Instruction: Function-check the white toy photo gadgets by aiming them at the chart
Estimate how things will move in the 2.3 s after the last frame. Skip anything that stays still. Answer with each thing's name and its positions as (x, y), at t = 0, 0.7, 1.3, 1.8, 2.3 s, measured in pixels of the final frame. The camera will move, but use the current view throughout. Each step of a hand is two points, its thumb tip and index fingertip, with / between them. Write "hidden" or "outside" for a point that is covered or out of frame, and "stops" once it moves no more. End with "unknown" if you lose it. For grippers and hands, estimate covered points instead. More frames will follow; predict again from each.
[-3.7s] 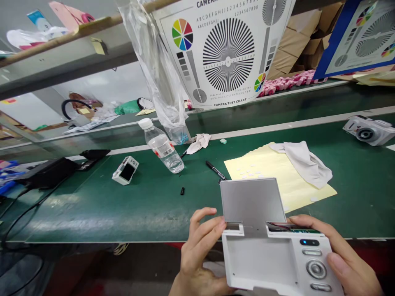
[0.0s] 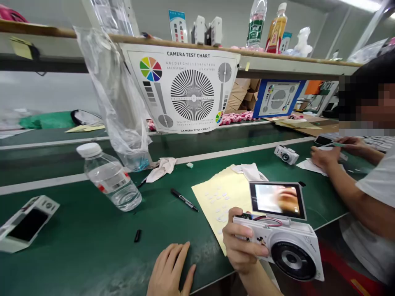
white toy camera with flip screen: (281, 245) (216, 252) (213, 264) (209, 268) (218, 255)
left hand: (191, 265)/(189, 245) (166, 291)/(166, 247) (137, 261)/(163, 219) (113, 275)/(151, 241) outside/(171, 237)
right hand: (244, 209)/(224, 213) (230, 213)/(222, 216) (232, 242)/(223, 238) (227, 237)/(220, 238) (235, 225)/(226, 225)

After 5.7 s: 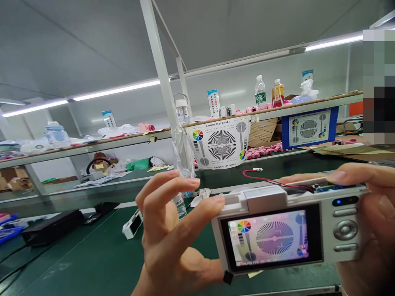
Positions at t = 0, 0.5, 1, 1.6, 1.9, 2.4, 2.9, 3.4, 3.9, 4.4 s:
white toy camera with flip screen: (290, 230) (281, 227) (264, 209) (240, 248) (240, 256) (242, 259) (244, 261) (246, 262) (245, 262) (243, 260)
left hand: (235, 270)/(225, 201) (230, 254)/(224, 198) (234, 225)/(219, 189) (228, 264)/(220, 234) (229, 272)/(221, 241) (234, 279)/(223, 244) (233, 279)/(223, 245) (237, 280)/(226, 243) (237, 279)/(226, 244) (234, 281)/(224, 246)

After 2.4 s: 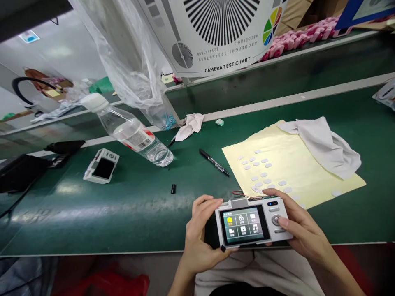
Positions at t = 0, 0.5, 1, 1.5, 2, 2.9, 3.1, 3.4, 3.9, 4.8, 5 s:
right hand: (274, 212)/(264, 191) (274, 215)/(264, 190) (273, 216)/(266, 194) (271, 215)/(265, 194) (278, 226)/(263, 190) (277, 220)/(266, 191) (276, 216)/(268, 193) (272, 216)/(268, 194) (268, 219)/(265, 195) (285, 229)/(266, 186) (282, 232)/(263, 186)

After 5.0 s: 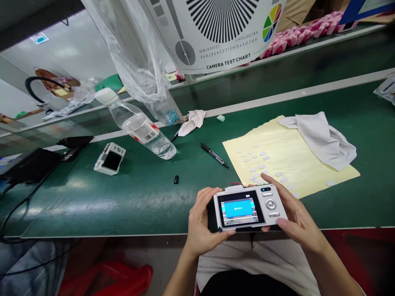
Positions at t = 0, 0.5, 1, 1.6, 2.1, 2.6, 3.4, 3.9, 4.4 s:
white toy camera with flip screen: (250, 207) (251, 208) (252, 208) (257, 212) (270, 227) (284, 258) outside outside (291, 292)
left hand: (236, 231)/(220, 189) (237, 231)/(222, 191) (237, 230)/(223, 192) (235, 221)/(225, 199) (232, 230)/(233, 226) (240, 262)/(233, 247) (251, 295)/(230, 265) outside/(235, 233) outside/(263, 223)
right hand: (275, 212)/(260, 175) (276, 214)/(262, 178) (277, 214)/(264, 179) (279, 221)/(275, 200) (292, 267)/(297, 231) outside/(306, 248) unknown

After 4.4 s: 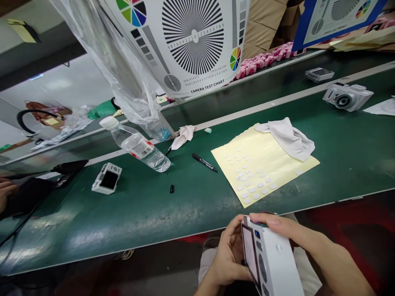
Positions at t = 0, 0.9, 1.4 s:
white toy camera with flip screen: (268, 259) (274, 243) (258, 233)
left hand: (281, 278)/(249, 214) (249, 248)/(236, 248) outside/(222, 226)
right hand: (271, 292)/(267, 220) outside/(282, 208) (299, 259)/(267, 203)

